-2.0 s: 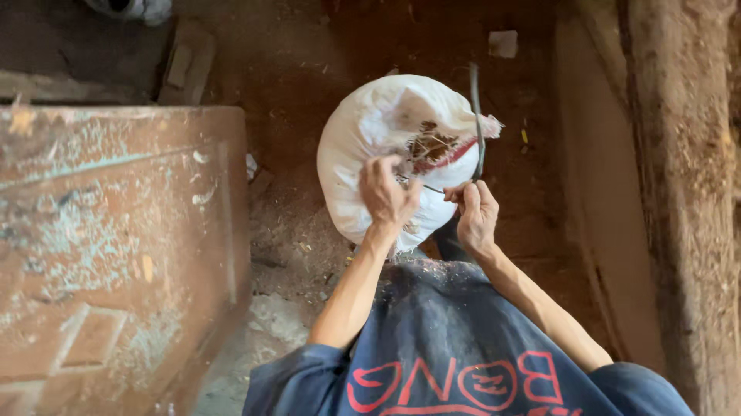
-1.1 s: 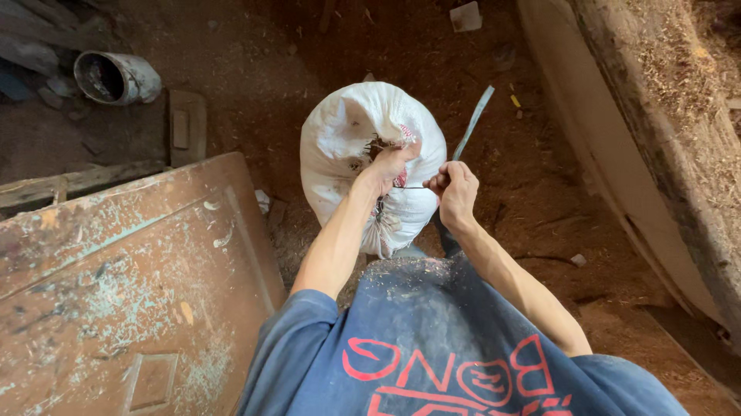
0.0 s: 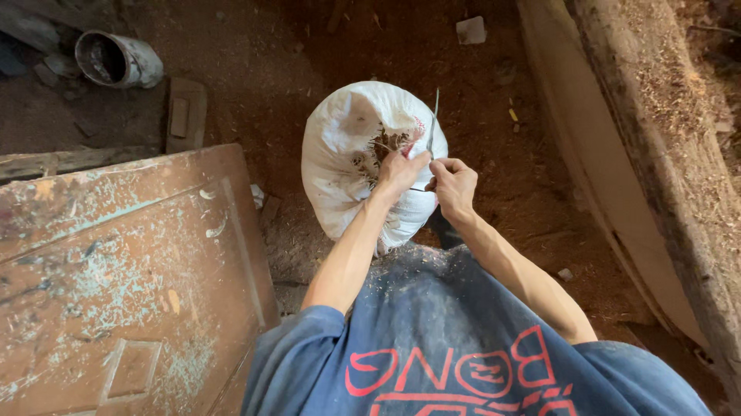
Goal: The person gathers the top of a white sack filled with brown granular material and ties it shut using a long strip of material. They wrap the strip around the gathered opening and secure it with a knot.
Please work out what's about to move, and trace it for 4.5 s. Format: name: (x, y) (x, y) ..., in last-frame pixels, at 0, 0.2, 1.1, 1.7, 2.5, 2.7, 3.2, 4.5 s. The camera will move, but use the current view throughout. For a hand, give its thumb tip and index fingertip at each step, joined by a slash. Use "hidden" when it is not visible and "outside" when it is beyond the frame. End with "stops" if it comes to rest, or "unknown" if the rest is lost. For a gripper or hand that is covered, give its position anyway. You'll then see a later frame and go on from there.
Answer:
long grey-green tying strip: (431, 148) (426, 151) (429, 153) (435, 145) (434, 133) hidden hidden (399, 140)
left hand: (427, 155)/(416, 159) (419, 156)/(411, 156) (424, 170)/(419, 182) (413, 163)/(407, 160) (415, 167)/(419, 168) (412, 168)/(413, 163) (404, 164)/(405, 161) (369, 155)/(367, 149)
right hand: (433, 160)/(433, 165) (422, 161)/(420, 164) (418, 171)/(404, 175) (427, 172)/(415, 167) (429, 165)/(420, 168) (432, 160)/(424, 164) (432, 160)/(424, 162) (402, 152)/(400, 160)

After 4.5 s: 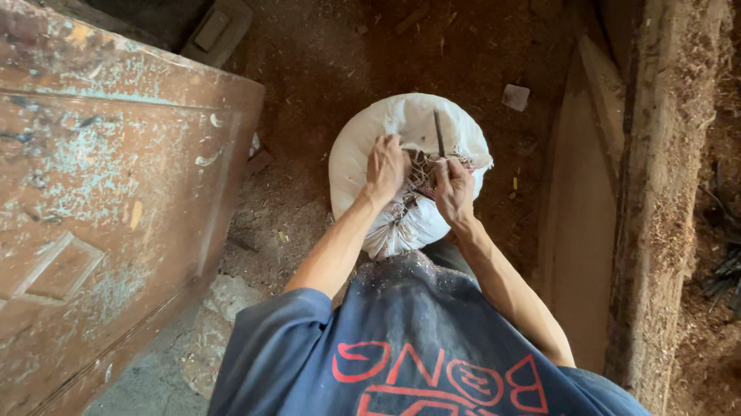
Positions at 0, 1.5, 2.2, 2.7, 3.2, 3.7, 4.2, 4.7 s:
long grey-green tying strip: (441, 148) (426, 148) (413, 150) (435, 148) (421, 164) (419, 179) (418, 171) (406, 164)
left hand: (396, 152)/(396, 146) (379, 155)/(376, 142) (387, 171)/(392, 165) (397, 138)/(409, 153) (400, 169)/(398, 172) (401, 154)/(396, 154) (409, 173)/(409, 166) (411, 180)/(411, 165)
right hand: (440, 159)/(432, 166) (426, 161)/(420, 173) (417, 161)/(411, 169) (432, 162)/(425, 161) (427, 174)/(427, 171) (439, 156)/(438, 159) (418, 156)/(412, 161) (412, 155)/(408, 161)

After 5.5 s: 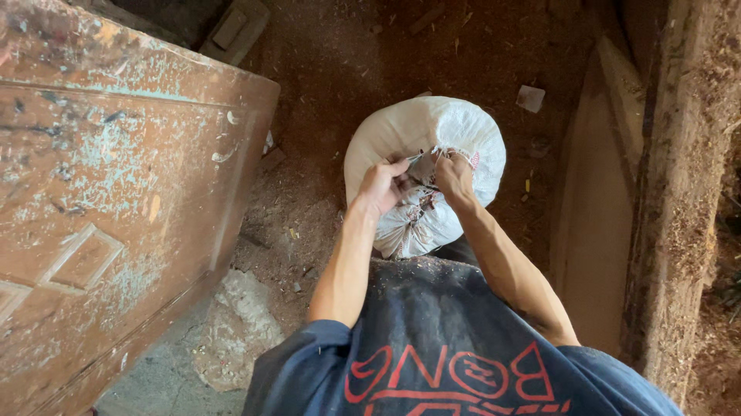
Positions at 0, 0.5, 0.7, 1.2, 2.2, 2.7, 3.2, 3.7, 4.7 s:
white woven sack: (424, 173) (422, 172) (422, 172) (420, 176) (429, 145) (455, 147) (430, 158) (418, 166) (430, 158)
long grey-green tying strip: (415, 162) (410, 164) (401, 141) (401, 140) (399, 41) (399, 103) (429, 129) (503, 212) (507, 196)
left hand: (407, 163)/(405, 160) (390, 145)/(394, 148) (388, 134)/(388, 139) (399, 128)/(402, 139) (476, 202)/(455, 157) (490, 206)/(479, 166) (460, 170)/(438, 146) (431, 156)/(419, 133) (481, 145)/(451, 124)
right hand: (436, 152)/(434, 157) (438, 150)/(434, 160) (441, 151)/(434, 170) (436, 161)/(435, 162) (394, 51)/(388, 67) (377, 67)/(368, 78) (445, 148)/(439, 151) (535, 206)/(520, 218) (537, 183)/(533, 202)

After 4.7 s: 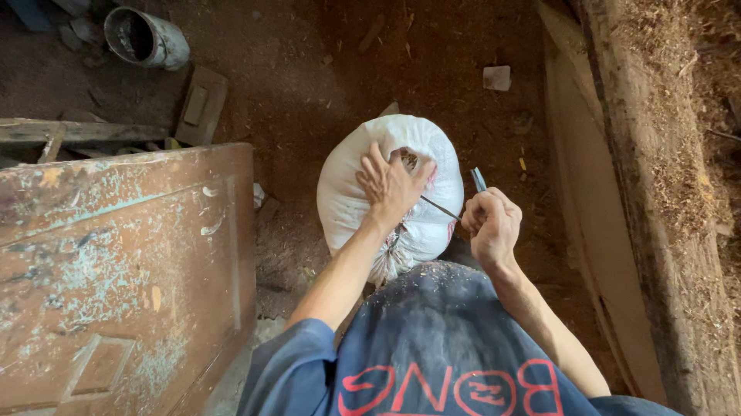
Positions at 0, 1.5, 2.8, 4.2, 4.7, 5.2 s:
white woven sack: (389, 194) (376, 195) (419, 204) (371, 212) (393, 168) (428, 182)
long grey-green tying strip: (460, 216) (438, 149) (334, 155) hidden (359, 96) (367, 94)
left hand: (430, 167)/(398, 156) (402, 174)/(403, 168) (456, 235)/(449, 216) (413, 192)/(415, 196) (366, 207)/(373, 198) (432, 175)/(451, 148)
right hand: (483, 194)/(485, 215) (438, 158)/(430, 169) (337, 153)/(346, 167) (382, 118)/(382, 122) (357, 110)/(363, 106) (358, 111)/(362, 109)

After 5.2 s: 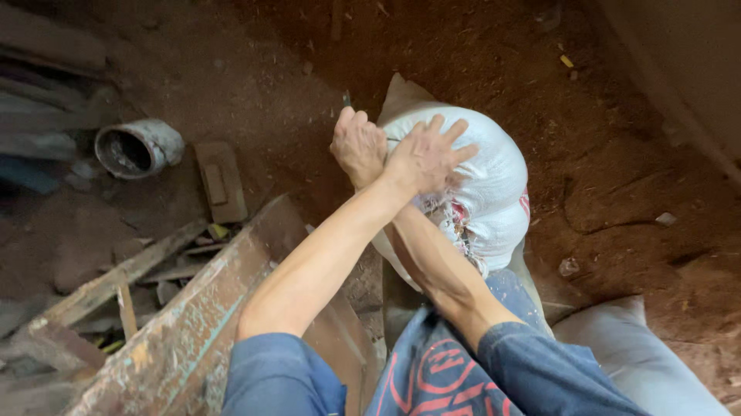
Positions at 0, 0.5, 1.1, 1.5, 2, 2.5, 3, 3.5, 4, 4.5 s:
white woven sack: (452, 187) (460, 189) (436, 209) (425, 237) (417, 222) (417, 215) (416, 223) (440, 243) (431, 258) (448, 247)
long grey-green tying strip: (348, 106) (327, 144) (473, 169) (414, 147) (327, 173) (304, 167) (310, 229) (490, 196) (478, 220) (364, 181)
left hand: (455, 180)/(467, 140) (415, 76)/(423, 99) (375, 126)/(394, 140) (462, 244)/(460, 247) (467, 207)/(459, 201) (403, 254)/(363, 216) (377, 137)/(366, 165) (395, 172)/(408, 190) (385, 209)/(402, 234) (514, 239)/(507, 239)
right hand: (347, 129)/(350, 126) (343, 172)/(345, 160) (484, 182)/(490, 200) (423, 146)/(433, 154) (335, 188)/(340, 186) (323, 181)/(323, 185) (351, 255)/(347, 244) (492, 195)/(495, 217) (491, 225)/(508, 245) (369, 182)/(392, 188)

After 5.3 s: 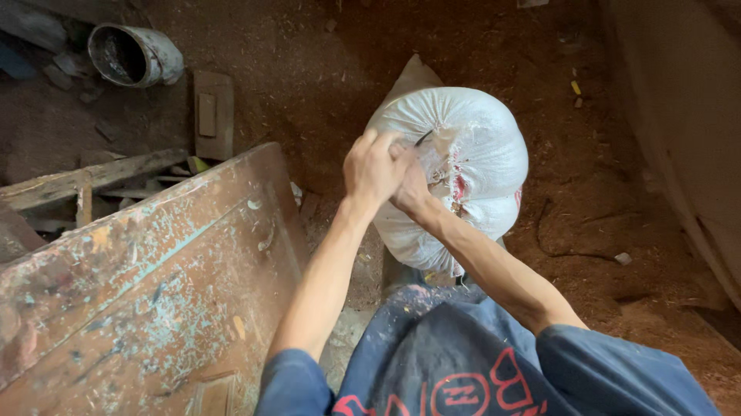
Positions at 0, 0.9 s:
white woven sack: (448, 176) (425, 180)
left hand: (410, 153)/(398, 138) (408, 131)/(404, 128)
right hand: (377, 175)/(375, 160) (440, 124)/(445, 121)

